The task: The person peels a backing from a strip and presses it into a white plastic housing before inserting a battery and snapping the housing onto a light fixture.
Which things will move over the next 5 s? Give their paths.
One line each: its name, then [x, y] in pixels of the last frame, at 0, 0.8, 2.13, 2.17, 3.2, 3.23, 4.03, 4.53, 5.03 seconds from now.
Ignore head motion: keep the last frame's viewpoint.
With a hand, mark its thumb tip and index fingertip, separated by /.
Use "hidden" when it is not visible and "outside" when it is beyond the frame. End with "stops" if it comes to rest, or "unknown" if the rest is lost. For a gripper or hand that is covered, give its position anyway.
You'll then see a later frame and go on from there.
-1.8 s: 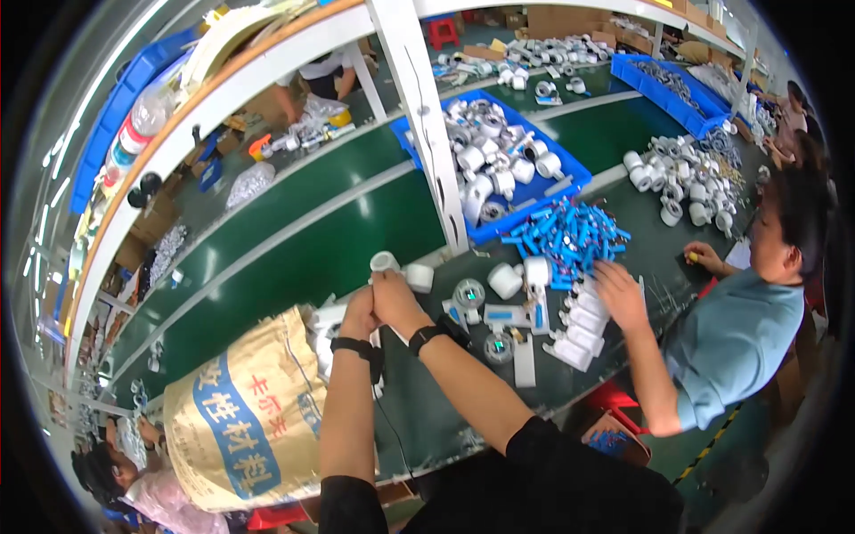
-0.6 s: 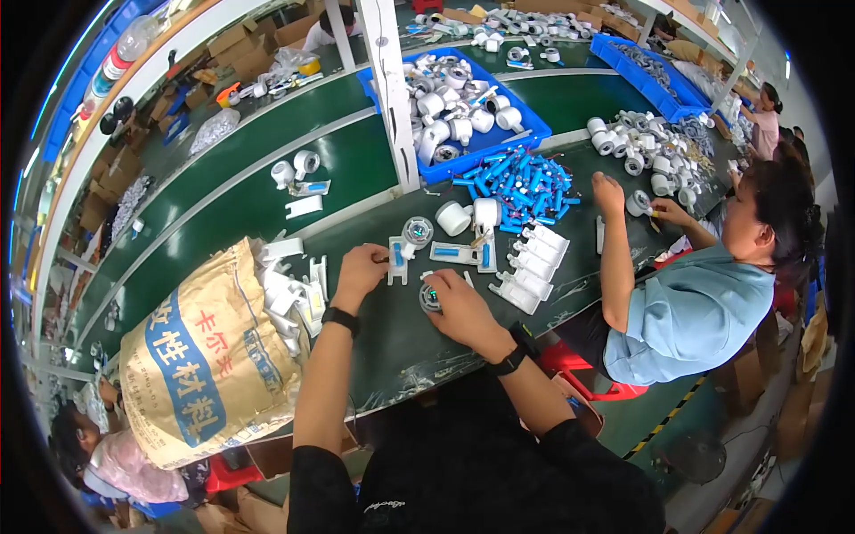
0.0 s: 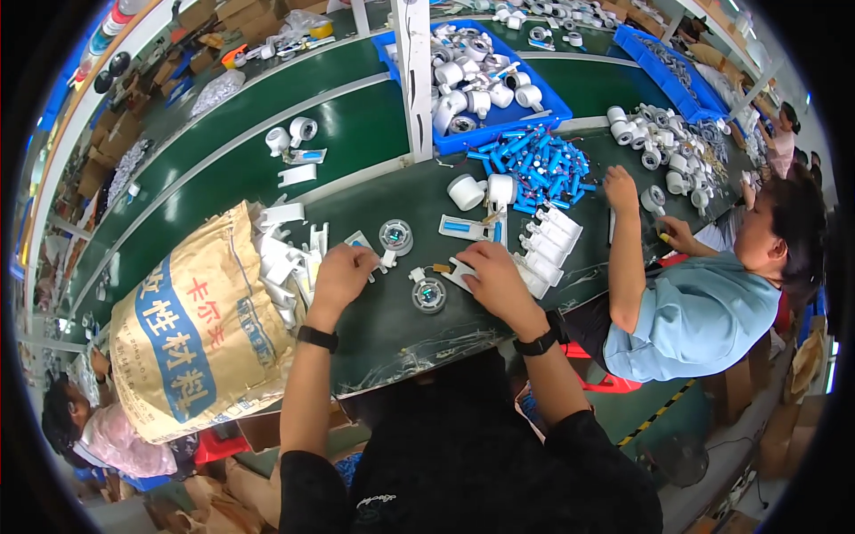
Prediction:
white round light fixture with wired housing: [427, 295] [430, 295] [421, 298] [420, 298] [419, 298] [419, 298] [419, 298] [419, 299] [406, 281]
left hand: [372, 261]/[368, 256] [364, 268]/[362, 260] [371, 265]/[373, 265] [369, 264]/[372, 263] [370, 275]/[370, 266] [370, 275]/[370, 266] [372, 273]/[371, 264] [372, 273]/[372, 264] [407, 241]/[371, 215]
right hand: [465, 276]/[458, 257] [447, 266]/[443, 259] [443, 271]/[440, 264] [443, 270]/[440, 263] [444, 279]/[445, 271] [445, 279]/[446, 272] unknown

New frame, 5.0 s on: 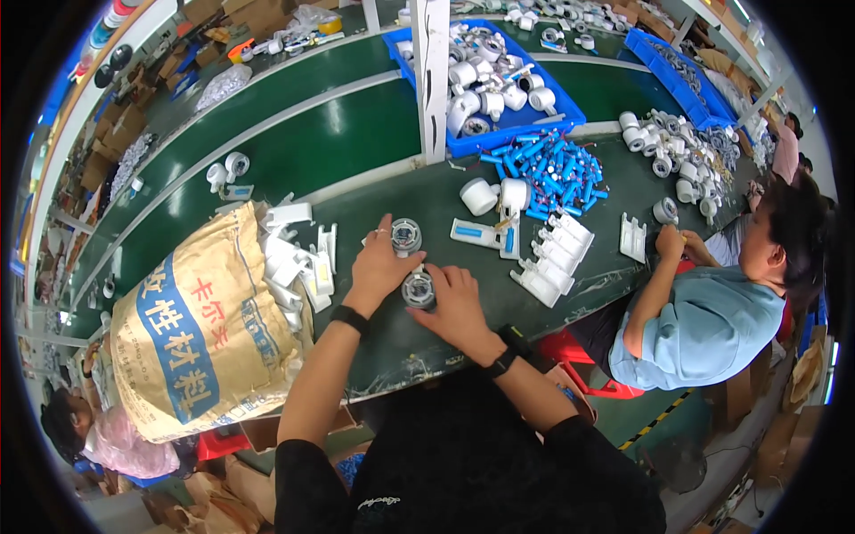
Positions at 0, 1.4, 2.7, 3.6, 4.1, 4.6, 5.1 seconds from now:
white round light fixture with wired housing: [403, 236] [260, 155] stops
white round light fixture with wired housing: [418, 290] [224, 200] stops
white round light fixture with wired housing: [478, 196] [410, 229] [364, 233] stops
white round light fixture with wired housing: [514, 194] [467, 218] [418, 229] stops
left hand: [419, 249]/[384, 221] [411, 249]/[407, 217] [385, 248]/[391, 252] [388, 256]/[393, 250] [380, 253]/[386, 249] stops
right hand: [414, 311]/[428, 263] [454, 255]/[458, 252] [416, 265]/[412, 261] [409, 275]/[407, 268] stops

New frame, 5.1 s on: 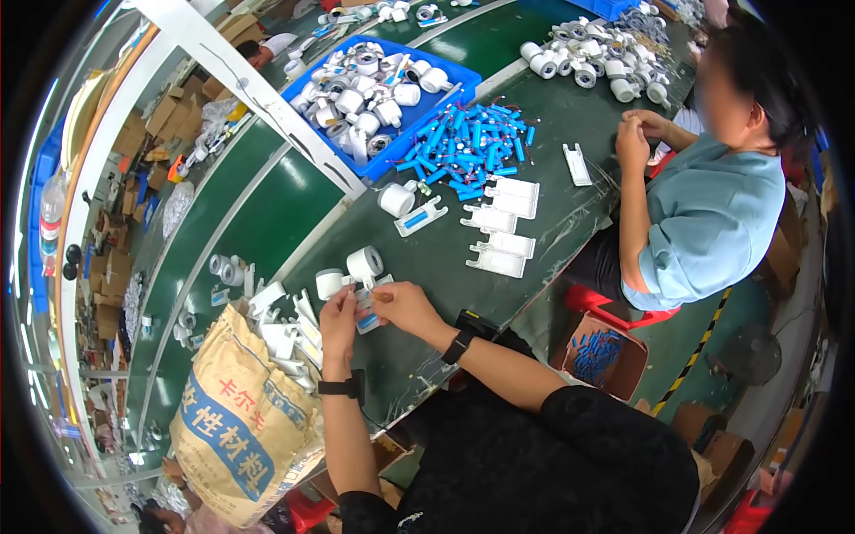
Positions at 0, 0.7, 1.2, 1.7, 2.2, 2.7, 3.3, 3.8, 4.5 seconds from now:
white round light fixture with wired housing: [329, 283] [253, 222] [246, 233] stops
white round light fixture with wired housing: [363, 263] [280, 190] [262, 208] stops
white round light fixture with wired housing: [395, 200] [395, 200] [378, 226] [344, 300] [342, 292] stops
white plastic housing: hidden hidden hidden hidden [311, 332] [313, 331] [355, 355] [361, 357] [362, 357]
left hand: [350, 292]/[355, 286] [276, 225]/[267, 216] [327, 240]/[320, 243] [357, 305]/[330, 280] [364, 304]/[325, 272] [305, 334]/[297, 335] [372, 369]/[362, 365] stops
right hand: [374, 302]/[374, 302] [284, 225]/[289, 221] [384, 244]/[386, 207] [382, 275]/[358, 265] [387, 288]/[379, 281] [385, 278]/[383, 269] [387, 287]/[387, 279] [389, 290]/[389, 280] [393, 294]/[390, 278]

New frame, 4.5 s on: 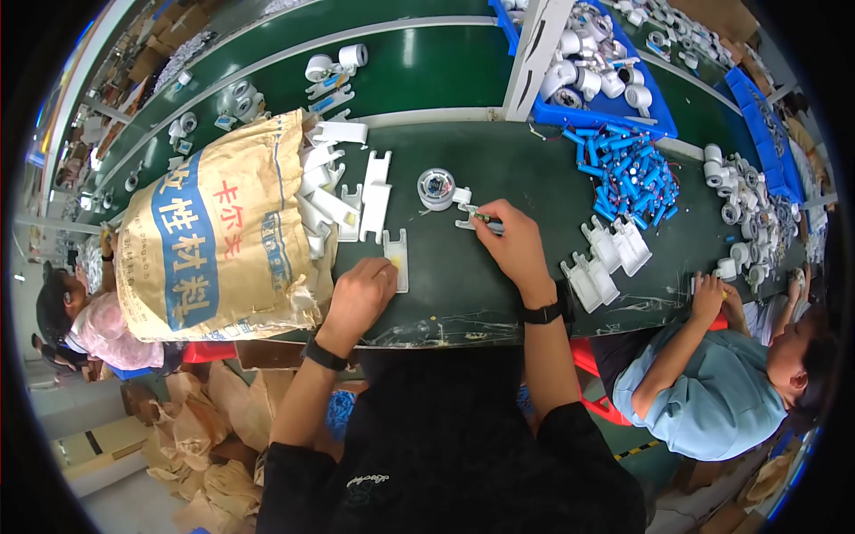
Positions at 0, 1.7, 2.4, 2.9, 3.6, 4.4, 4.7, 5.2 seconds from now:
white round light fixture with wired housing: [436, 188] [362, 67] stops
white plastic housing: [395, 260] [426, 272] hidden hidden hidden hidden hidden hidden
row of white plastic housings: [605, 262] [605, 262] [605, 262] [616, 267] [649, 260] stops
white plastic housing: [373, 212] [373, 212] [373, 212] [373, 212] [376, 197] [426, 285] [433, 274] [438, 282]
left hand: [393, 278]/[392, 272] [297, 351]/[293, 346] [381, 403]/[391, 376] [428, 391]/[443, 365] [382, 206]/[358, 186] [374, 276]/[367, 265] [419, 288]/[421, 266] [426, 280]/[436, 254]
right hand: [475, 227]/[484, 210] [443, 298]/[446, 265] [574, 292]/[618, 234] [572, 296]/[601, 249] [564, 261]/[590, 219] [435, 296]/[438, 262] [435, 299]/[445, 273] [452, 314]/[446, 304]

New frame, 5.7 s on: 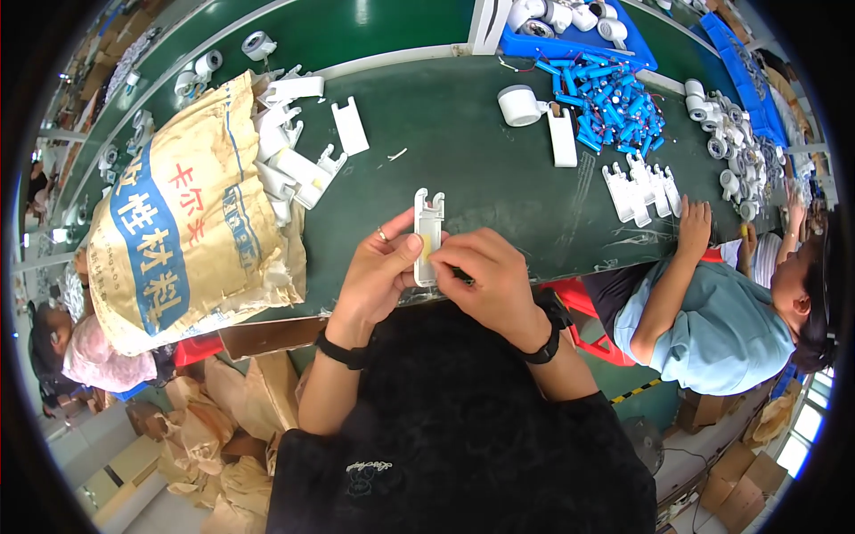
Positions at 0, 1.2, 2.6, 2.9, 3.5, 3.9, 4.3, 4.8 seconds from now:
white plastic housing: [427, 238] [595, 197] [595, 197] [595, 197] [595, 197] hidden hidden hidden
white plastic housing: [350, 127] [333, 120] [498, 213] [574, 204] stops
white round light fixture with wired housing: [518, 105] [518, 105] [518, 105] [518, 105] [395, 92] [306, 97] stops
yellow backing strip: hidden hidden [537, 198] [607, 264] [557, 272] hidden hidden hidden
left hand: [416, 235]/[421, 208] [351, 126]/[320, 117] [488, 206]/[491, 191] [550, 197]/[526, 164] [396, 102]/[376, 65] [300, 117]/[287, 85] [316, 201]/[308, 170] [276, 177]/[293, 151]
right hand: [444, 263]/[440, 255] [500, 223]/[504, 237] [542, 208]/[540, 204] [617, 259]/[610, 261] [575, 236]/[561, 266] [480, 257]/[490, 274] [442, 243]/[429, 257] [458, 250]/[449, 254]

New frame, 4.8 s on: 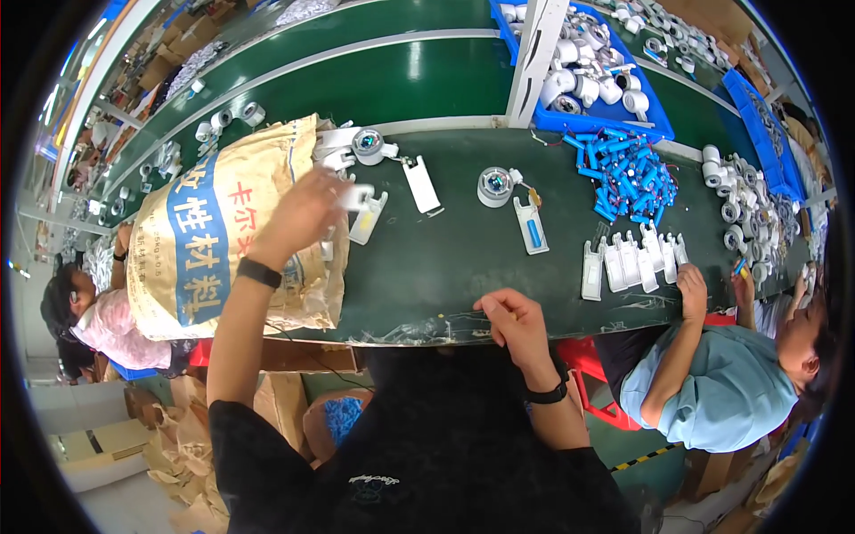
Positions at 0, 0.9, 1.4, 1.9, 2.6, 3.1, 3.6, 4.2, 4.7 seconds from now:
white plastic housing: [351, 198] [435, 273] [539, 282] [595, 268] [610, 261] stops
white plastic housing: [367, 218] [367, 218] [367, 218] [367, 218] [367, 218] [367, 218] [400, 247] [435, 274] [443, 282]
yellow backing strip: hidden [436, 279] [570, 286] [584, 322] [534, 313] hidden hidden hidden hidden
left hand: [333, 212]/[350, 192] [424, 269]/[433, 244] [528, 275]/[529, 267] [584, 284]/[577, 259] [486, 209]/[466, 169] [424, 185]/[397, 161] [410, 246]/[405, 235] [425, 274]/[433, 243] [436, 286]/[441, 252]
right hand: [481, 299]/[474, 302] [448, 303]/[442, 295] [577, 294]/[576, 291] [589, 329]/[592, 324] [552, 274]/[538, 299] [510, 273]/[496, 292] [432, 271]/[437, 264] [463, 302]/[462, 288] [456, 309]/[450, 301]

